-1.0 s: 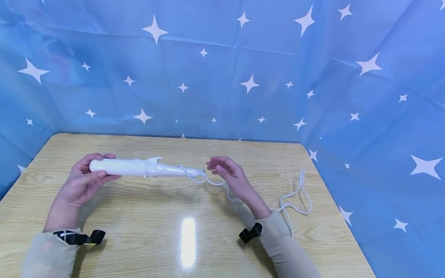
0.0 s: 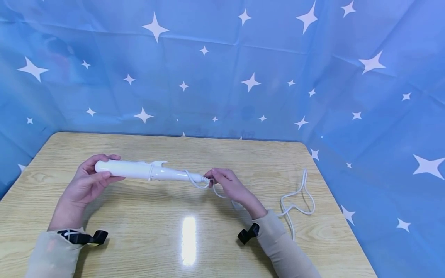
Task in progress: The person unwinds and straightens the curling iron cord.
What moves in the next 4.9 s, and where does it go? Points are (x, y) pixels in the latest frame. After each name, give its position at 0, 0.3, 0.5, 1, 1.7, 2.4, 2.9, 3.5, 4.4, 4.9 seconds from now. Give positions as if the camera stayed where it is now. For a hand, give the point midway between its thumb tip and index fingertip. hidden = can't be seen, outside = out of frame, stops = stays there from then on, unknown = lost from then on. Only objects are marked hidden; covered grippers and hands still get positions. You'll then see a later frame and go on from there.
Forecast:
white curling iron: (149, 171) (147, 171) (147, 171) (143, 170) (131, 165) (109, 167) (94, 170) (86, 169) (75, 172) (79, 172)
white power cord with plug: (235, 205) (240, 206) (242, 206) (242, 203) (243, 200) (243, 198) (242, 199) (221, 181) (217, 192) (229, 200)
left hand: (115, 168) (113, 169) (112, 169) (108, 169) (96, 166) (74, 165) (57, 165) (52, 160) (35, 167) (40, 167)
right hand: (213, 175) (220, 177) (223, 177) (230, 172) (237, 167) (227, 173) (216, 177) (210, 180) (215, 192) (223, 191)

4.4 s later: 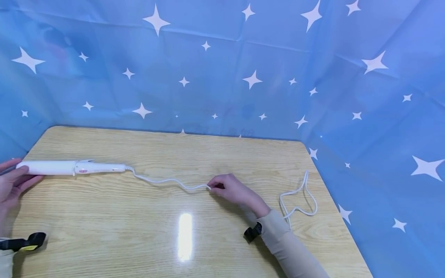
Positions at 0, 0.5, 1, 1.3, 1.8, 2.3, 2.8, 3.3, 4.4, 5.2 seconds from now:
white power cord with plug: (216, 190) (227, 198) (232, 194) (232, 194) (232, 194) (232, 194) (233, 195) (231, 194) (228, 174) hidden
left hand: (30, 161) (35, 162) (33, 161) (29, 155) (67, 160) (75, 164) stops
right hand: (214, 189) (222, 189) (234, 185) (249, 181) (275, 189) (288, 197) (286, 204) (289, 196) (296, 182) unknown

